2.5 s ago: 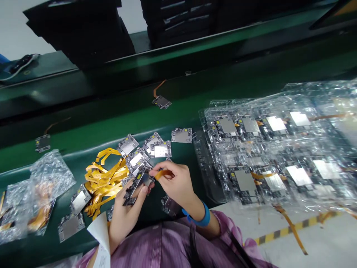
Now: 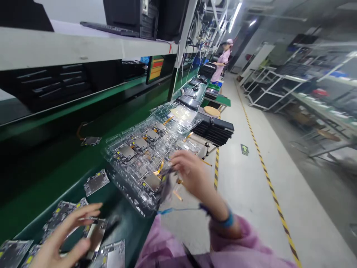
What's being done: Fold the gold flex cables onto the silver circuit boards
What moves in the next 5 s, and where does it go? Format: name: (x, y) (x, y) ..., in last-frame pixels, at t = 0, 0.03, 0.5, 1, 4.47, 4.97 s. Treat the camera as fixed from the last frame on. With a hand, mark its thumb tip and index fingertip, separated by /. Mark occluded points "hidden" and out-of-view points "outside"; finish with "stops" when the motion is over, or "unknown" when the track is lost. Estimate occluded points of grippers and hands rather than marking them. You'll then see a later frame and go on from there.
silver circuit board: (166, 184) (177, 174) (175, 149) hidden hidden hidden
silver circuit board with gold cable: (91, 141) (91, 141) (97, 135) hidden hidden hidden
clear plastic tray: (178, 117) (178, 117) (178, 117) (178, 117) (212, 91) (165, 149)
right hand: (173, 163)/(168, 170) (181, 155)/(176, 160) (170, 140)/(171, 144) (169, 143)/(166, 140) (231, 110)/(229, 107) (197, 138)/(193, 136)

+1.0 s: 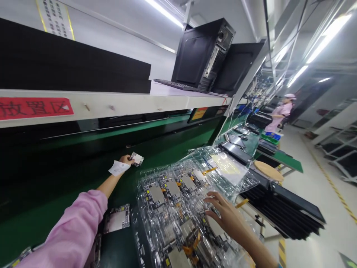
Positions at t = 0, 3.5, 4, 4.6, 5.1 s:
clear plastic tray: (226, 168) (280, 159) (198, 209) (176, 207) (174, 202)
right hand: (208, 209)/(203, 202) (329, 203)/(321, 194) (258, 223)/(248, 215) (233, 217)/(228, 210) (230, 250)/(219, 234)

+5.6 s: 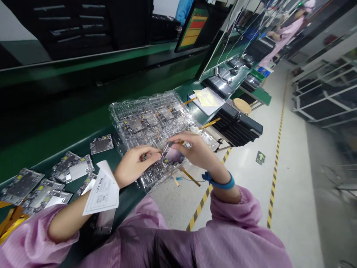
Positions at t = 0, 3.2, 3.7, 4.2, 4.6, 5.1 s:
silver circuit board with gold cable: hidden outside outside outside (101, 172) (127, 184)
left hand: (158, 154)/(157, 156) outside unknown

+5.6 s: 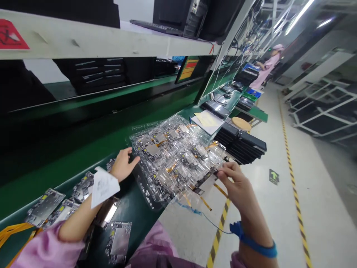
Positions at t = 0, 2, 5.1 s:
clear plastic tray: (178, 155) (199, 121) (199, 121)
silver circuit board with gold cable: (209, 181) (223, 118) hidden
left hand: (138, 157)/(133, 150) (147, 154)/(143, 142) outside/(5, 165)
right hand: (214, 170)/(213, 173) (230, 106)/(225, 112) (93, 246)/(91, 248)

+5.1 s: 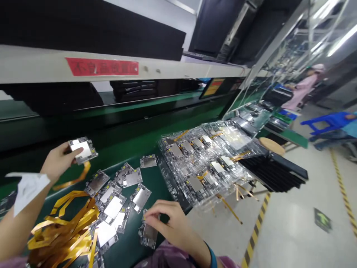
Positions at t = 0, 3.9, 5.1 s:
silver circuit board: hidden (78, 158) outside
left hand: (85, 144)/(83, 146) (77, 155)/(74, 154) outside
right hand: (147, 218)/(144, 219) (143, 218)/(135, 217) (54, 225)/(54, 226)

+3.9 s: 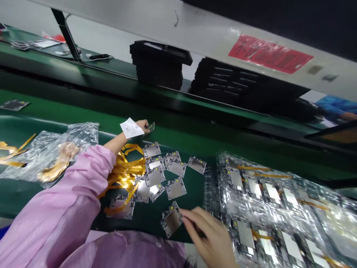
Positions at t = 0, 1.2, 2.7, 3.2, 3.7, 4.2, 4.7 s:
silver circuit board: (150, 127) (94, 190) (155, 190) (154, 197) stops
gold flex cable: hidden (127, 162) hidden (178, 195) stops
left hand: (151, 125)/(149, 123) (99, 185)/(98, 178) (159, 192)/(155, 183) (162, 198)/(151, 199) stops
right hand: (186, 220)/(180, 212) (124, 163)/(123, 163) (166, 193)/(169, 190) (169, 193)/(171, 200) (167, 194)/(171, 202) (166, 195)/(169, 202) (168, 192)/(168, 199)

